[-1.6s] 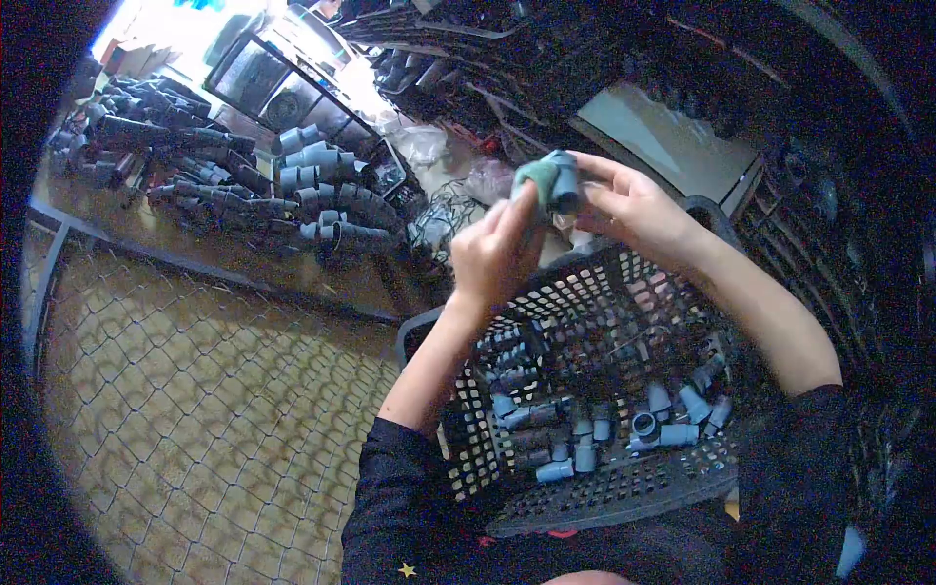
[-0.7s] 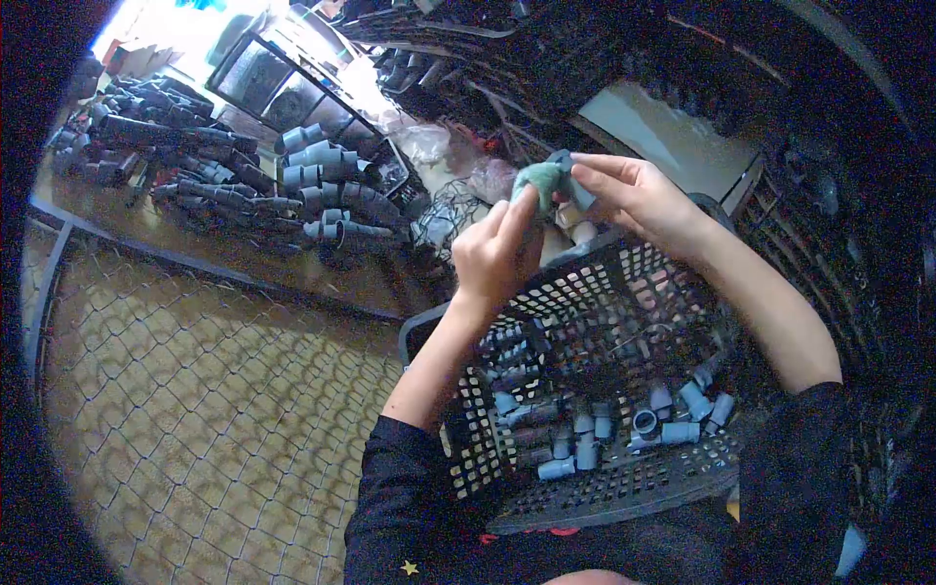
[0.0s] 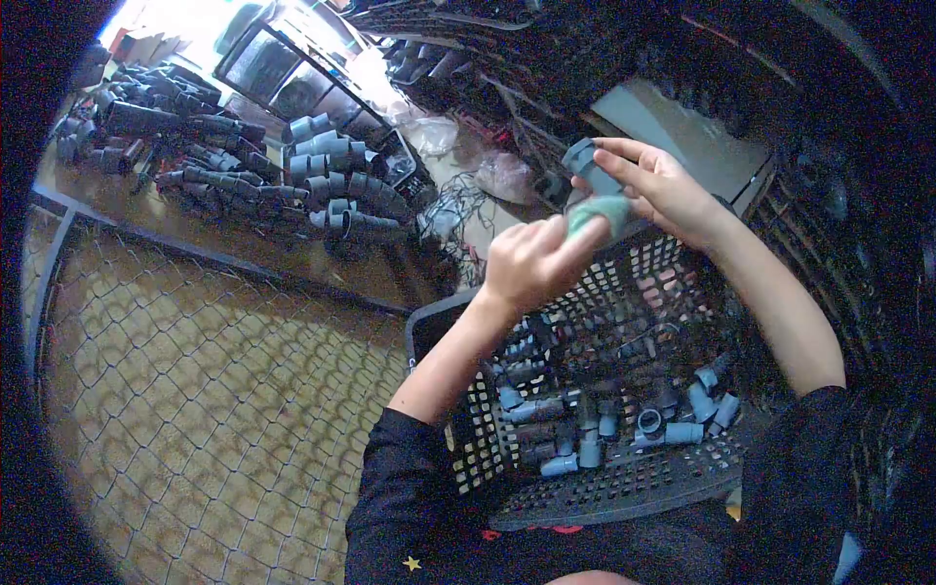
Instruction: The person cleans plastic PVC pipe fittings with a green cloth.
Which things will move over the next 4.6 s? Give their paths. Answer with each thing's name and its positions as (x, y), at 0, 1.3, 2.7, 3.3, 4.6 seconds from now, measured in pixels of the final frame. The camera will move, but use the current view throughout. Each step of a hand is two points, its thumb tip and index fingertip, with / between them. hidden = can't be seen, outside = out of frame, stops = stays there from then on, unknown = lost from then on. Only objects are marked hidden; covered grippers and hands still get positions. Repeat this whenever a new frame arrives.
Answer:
green cloth: (597, 216) (602, 219) (575, 188) (598, 217) (596, 215)
gray PVC pipe fitting: (591, 168) (591, 188) (607, 190) (585, 186) (577, 186)
left hand: (576, 242)/(597, 218) (586, 242)/(607, 221) (562, 221)/(573, 194) (578, 246)/(599, 224) (572, 244)/(595, 220)
right hand: (600, 160)/(582, 152) (592, 156)/(572, 184) (599, 160)/(586, 171) (594, 158)/(583, 183) (592, 162)/(574, 164)

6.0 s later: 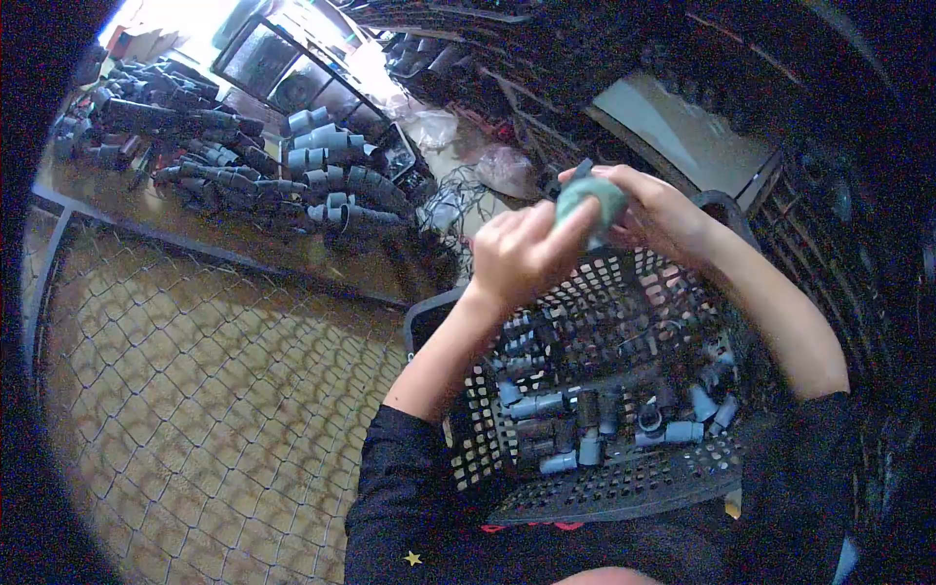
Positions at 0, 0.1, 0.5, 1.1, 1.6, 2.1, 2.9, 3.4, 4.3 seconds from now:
green cloth: (589, 199) (572, 185) (584, 196) (560, 169) (580, 188) (593, 195) (572, 189) (585, 192) (597, 209)
gray PVC pipe fitting: (585, 173) (603, 188) (581, 166) (597, 182) (608, 186) (594, 173) (596, 212) (608, 192) (594, 182)
left hand: (569, 230)/(589, 202) (562, 222)/(577, 191) (569, 227)/(584, 202) (555, 206)/(559, 171) (571, 226)/(581, 193) (569, 226)/(588, 192) (560, 223)/(569, 192) (561, 222)/(578, 192) (574, 236)/(596, 212)
right hand: (598, 167)/(565, 180) (600, 163)/(579, 189) (599, 160)/(576, 172) (603, 162)/(578, 171) (599, 156)/(571, 153) (606, 153)/(591, 183) (596, 154)/(586, 195) (603, 151)/(580, 190) (603, 151)/(584, 204)

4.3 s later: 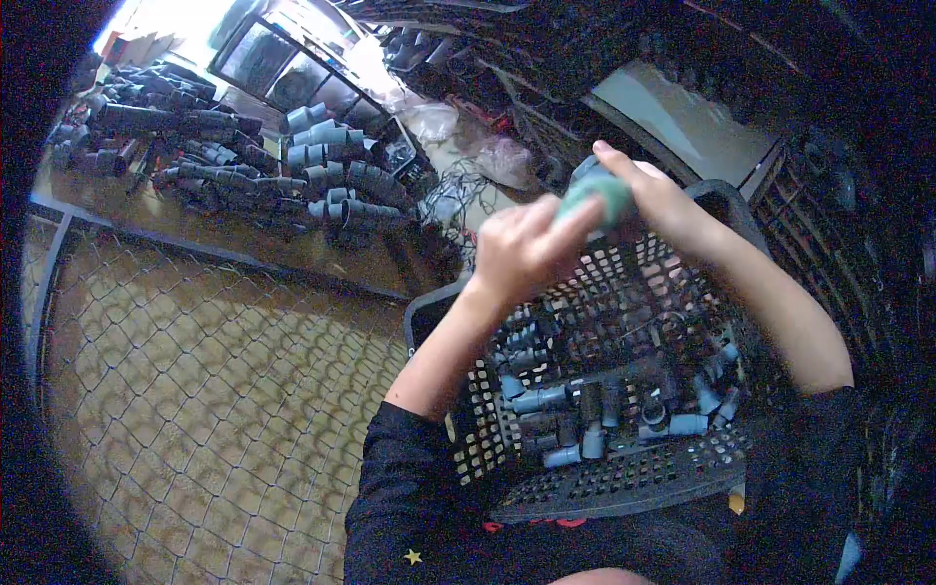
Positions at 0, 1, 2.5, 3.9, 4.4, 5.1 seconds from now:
green cloth: (597, 199) (586, 180) (584, 186) (503, 130) (594, 163) (581, 157)
gray PVC pipe fitting: (594, 171) (654, 104) hidden hidden hidden hidden
gray PVC pipe fitting: hidden hidden hidden (547, 186) (580, 147) (611, 164)
left hand: (574, 227)/(596, 202) (574, 214)/(577, 179) (578, 212)/(574, 183) (503, 160)/(494, 119) (581, 208)/(587, 159) (578, 198)/(581, 152)
right hand: (602, 139)/(584, 194) (639, 80)/(643, 109) (600, 108)/(605, 97) (568, 159)/(531, 163) (591, 133)/(568, 143) (612, 134)/(583, 143)

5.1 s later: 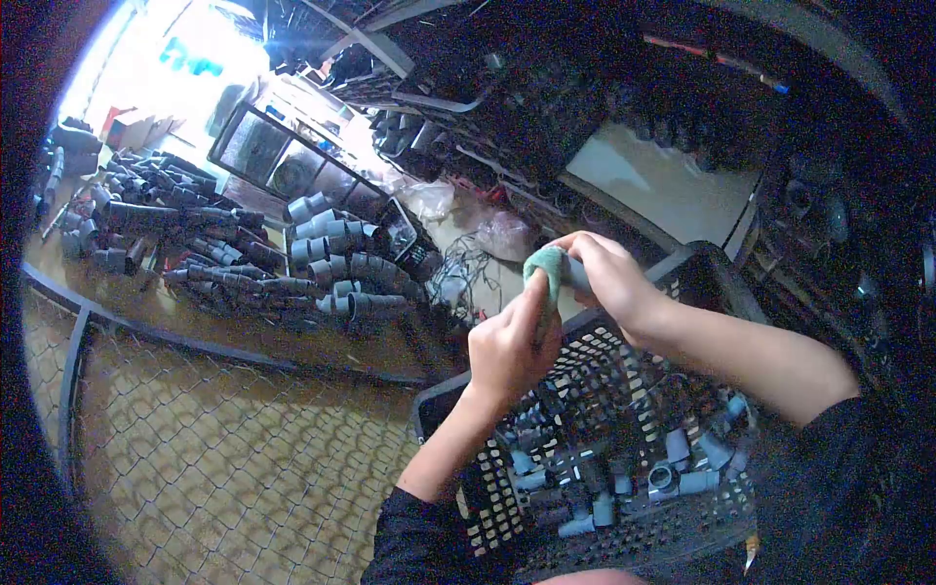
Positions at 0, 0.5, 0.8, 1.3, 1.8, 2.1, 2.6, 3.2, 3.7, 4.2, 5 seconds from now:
green cloth: (544, 271) (544, 258) (539, 250) (527, 250) (539, 238) (532, 247) (550, 248) (537, 245) (549, 247) (549, 259) (525, 252)
gray PVC pipe fitting: (575, 272) (572, 262) (561, 233) (558, 251) (571, 238) (561, 262) (575, 233) (564, 259) (552, 220) (539, 229) (558, 247)
left hand: (547, 311)/(541, 268) (555, 293)/(534, 244) (558, 296)/(527, 250) (548, 293)/(518, 244) (552, 287)/(527, 235) (550, 291)/(523, 242) (566, 293)/(542, 244) (554, 289)/(529, 239) (545, 287)/(545, 251) (542, 300)/(542, 262) (535, 292)/(516, 249)
right hand: (573, 241)/(545, 254) (569, 251)/(572, 222) (571, 218)/(561, 203) (555, 264)/(551, 225) (578, 213)/(554, 228) (554, 240)/(542, 261) (568, 250)/(576, 216) (552, 270)/(556, 249) (565, 219)/(548, 215) (565, 227)/(539, 224) (569, 233)/(543, 222)

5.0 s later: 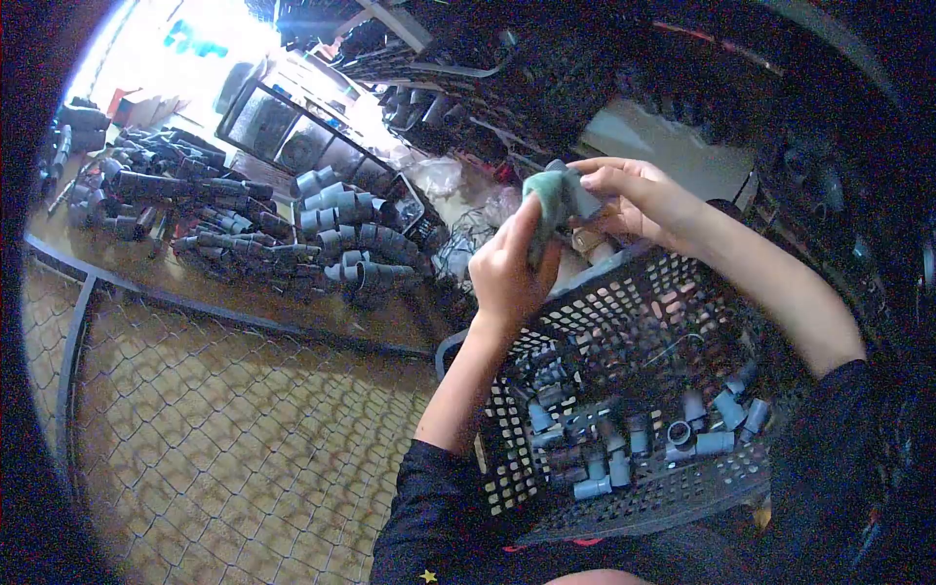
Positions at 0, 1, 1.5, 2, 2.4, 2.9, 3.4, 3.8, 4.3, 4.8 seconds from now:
green cloth: (546, 197) (560, 214) (585, 220) (556, 208) (589, 231) (564, 218) (562, 218) (575, 216) (545, 205) (550, 200)
gray PVC pipe fitting: (576, 192) (580, 195) (575, 187) (580, 196) (576, 199) (577, 181) (557, 188) (565, 197) (576, 221) (588, 211)
left hand: (554, 237)/(537, 193) (567, 251)/(552, 212) (579, 258)/(576, 217) (566, 249)/(556, 208) (574, 268)/(580, 236) (555, 246)/(563, 225) (564, 252)/(562, 223) (568, 256)/(568, 221) (563, 243)/(546, 205) (564, 247)/(545, 202)
right hand: (587, 176)/(562, 170) (585, 171)/(560, 170) (588, 167)/(562, 176) (580, 171)/(573, 185) (581, 171)/(572, 194) (584, 171)/(572, 198) (577, 187)/(564, 190) (586, 175)/(567, 194) (571, 222)/(565, 208) (586, 181)/(573, 222)

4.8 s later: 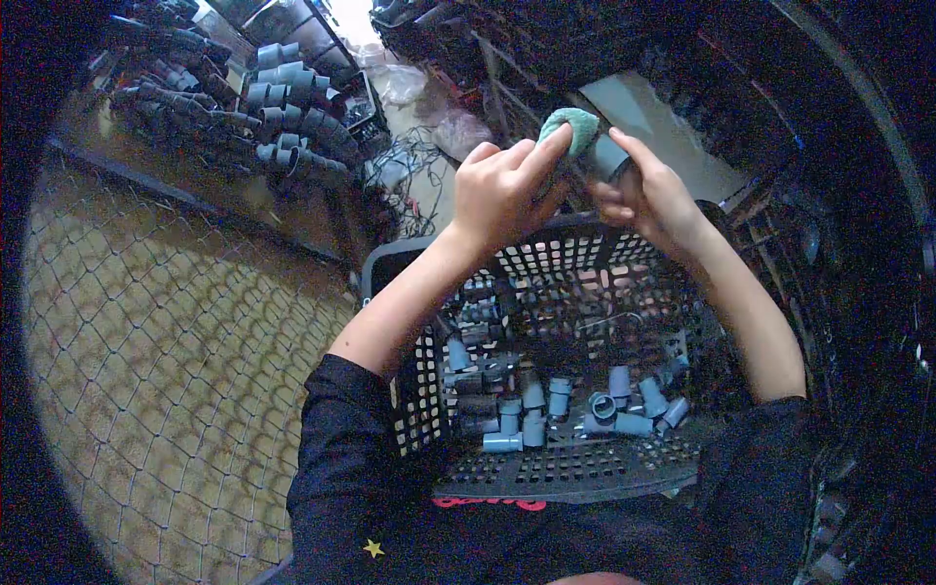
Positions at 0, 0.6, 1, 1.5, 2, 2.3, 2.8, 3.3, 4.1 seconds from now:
green cloth: (569, 130) (554, 152) (556, 168) (556, 167) (554, 167) (551, 168) (536, 165) (533, 173) (614, 200)
gray PVC pipe fitting: (605, 156) (668, 109) (665, 134) (685, 110) hidden hidden hidden hidden hidden
left hand: (560, 183)/(566, 129) (558, 184)/(553, 154) (555, 189)/(556, 162) (554, 187)/(554, 164) (551, 187)/(554, 165) (548, 189)/(547, 171) (534, 189)/(538, 170) (526, 199)/(531, 193) (599, 224)/(590, 216)
right hand: (616, 128)/(585, 160) (660, 105)/(672, 105) (668, 111)/(673, 105) (687, 113)/(688, 104) (630, 144)/(646, 122) (640, 151)/(656, 134) (515, 190)/(518, 179) (533, 418)/(513, 390) (591, 210)/(604, 154)

